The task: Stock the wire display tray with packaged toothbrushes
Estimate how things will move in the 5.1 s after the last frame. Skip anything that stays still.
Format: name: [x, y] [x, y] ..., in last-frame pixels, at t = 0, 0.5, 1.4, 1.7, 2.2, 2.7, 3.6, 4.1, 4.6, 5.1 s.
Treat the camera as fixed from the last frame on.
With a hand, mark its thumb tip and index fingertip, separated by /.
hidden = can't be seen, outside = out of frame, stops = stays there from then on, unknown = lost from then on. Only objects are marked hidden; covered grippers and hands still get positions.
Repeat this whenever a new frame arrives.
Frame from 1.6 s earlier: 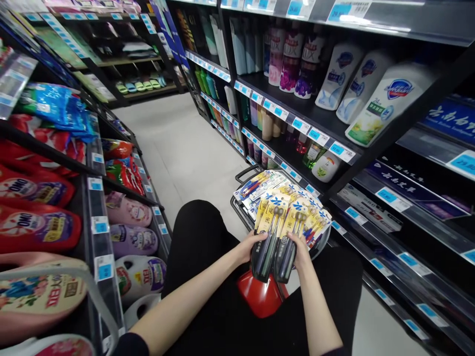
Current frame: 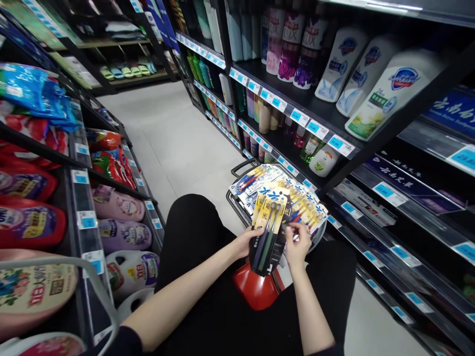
black and yellow toothbrush pack: [281, 234] [277, 219] [275, 222] [275, 221] [276, 228] [273, 241] [265, 233] stops
black and yellow toothbrush pack: [268, 235] [299, 230] [287, 223] [291, 219] [277, 231] [273, 243] [268, 236] stops
black and yellow toothbrush pack: [259, 227] [259, 229] [258, 227] [258, 227] [263, 230] [266, 236] [315, 234] [306, 235] [299, 233] [293, 231]
left hand: [266, 231]/[270, 228] [265, 225]/[267, 223] [263, 224]/[266, 222] [263, 224]/[266, 221] [268, 230]/[272, 226] [272, 237]/[275, 232] [270, 233]/[272, 231] [267, 230]/[271, 225] [267, 229]/[271, 227] [266, 226]/[263, 209]
right hand: [287, 226]/[287, 227] [311, 223]/[305, 217] [291, 223]/[290, 220] [289, 223]/[288, 224] [279, 225]/[275, 226] [277, 226]/[285, 219] [310, 225]/[307, 224] [310, 222]/[303, 221] unknown

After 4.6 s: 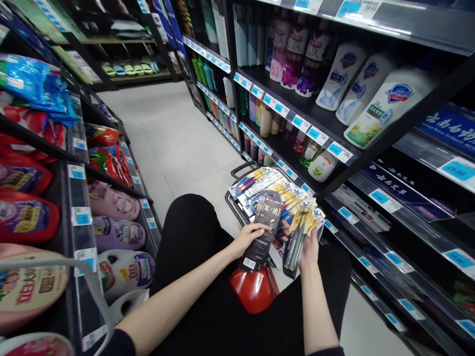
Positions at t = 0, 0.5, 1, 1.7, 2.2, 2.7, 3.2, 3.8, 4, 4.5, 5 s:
black and yellow toothbrush pack: [261, 233] [262, 233] [262, 235] [264, 238] [263, 237] [263, 238] [262, 238] [269, 242] [265, 240] [303, 266] [299, 206]
black and yellow toothbrush pack: [263, 236] [265, 236] [265, 238] [266, 240] [265, 240] [264, 240] [262, 240] [257, 239] [255, 242] [236, 176] [229, 175]
black and yellow toothbrush pack: [298, 236] [292, 234] [280, 230] [268, 241] [266, 241] [265, 241] [263, 241] [258, 241] [256, 244] [242, 174] [233, 172]
left hand: [266, 231]/[270, 230] [266, 228]/[263, 211] [268, 233]/[270, 224] [269, 236]/[270, 224] [270, 235]/[269, 225] [264, 225]/[269, 223] [260, 220]/[268, 219] [267, 239]/[267, 222] [265, 237]/[267, 221] [242, 175]/[236, 163] [234, 173]/[229, 164]

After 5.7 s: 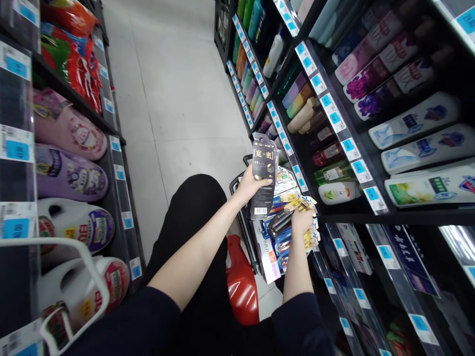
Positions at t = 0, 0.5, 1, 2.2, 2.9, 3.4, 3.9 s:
black and yellow toothbrush pack: [263, 178] [263, 179] [278, 192] [322, 224] [281, 202] [283, 202] [279, 198]
black and yellow toothbrush pack: [268, 176] [267, 176] [275, 192] [271, 189] [268, 187] [267, 184] [294, 234]
left hand: [272, 181]/[265, 164] [273, 182]/[266, 166] [288, 194]/[285, 177] [278, 184]/[269, 166] [272, 176]/[268, 165] [274, 179]/[263, 162] [305, 235]/[305, 245]
right hand: [298, 209]/[308, 210] [303, 212]/[312, 216] [283, 201]/[293, 191] [325, 224]/[332, 216] [284, 203]/[286, 196] [294, 200]/[292, 196] [302, 231]/[301, 223]

